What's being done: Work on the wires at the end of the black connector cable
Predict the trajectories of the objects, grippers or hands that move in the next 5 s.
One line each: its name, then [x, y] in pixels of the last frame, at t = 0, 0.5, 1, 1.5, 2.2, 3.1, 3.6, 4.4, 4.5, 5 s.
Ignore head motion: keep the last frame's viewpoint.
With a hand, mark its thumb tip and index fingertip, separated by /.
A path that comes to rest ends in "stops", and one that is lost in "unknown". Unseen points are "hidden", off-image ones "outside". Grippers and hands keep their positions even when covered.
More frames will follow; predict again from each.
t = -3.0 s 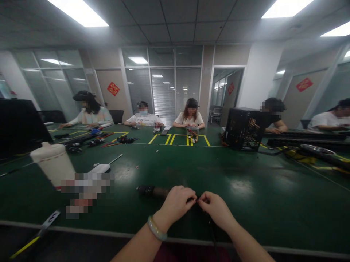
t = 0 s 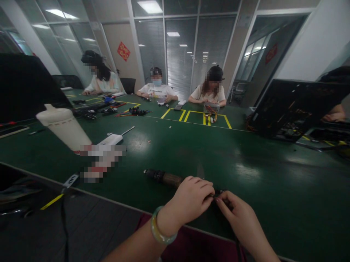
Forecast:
black connector cable: [173, 180] [173, 180] [173, 179] [173, 179] [183, 155] [183, 155] [183, 155] [183, 155] stops
left hand: [214, 199]/[214, 196] [213, 197]/[216, 196] [212, 196]/[216, 195] [209, 193]/[215, 192] [212, 161]/[214, 161] [213, 161]/[215, 159] [213, 162]/[213, 161] [214, 161]/[213, 162] [214, 161]/[213, 162] [211, 160]/[211, 160]
right hand: [218, 200]/[218, 205] [218, 200]/[220, 206] [221, 199]/[220, 202] [218, 195]/[218, 197] [216, 160]/[217, 163] stops

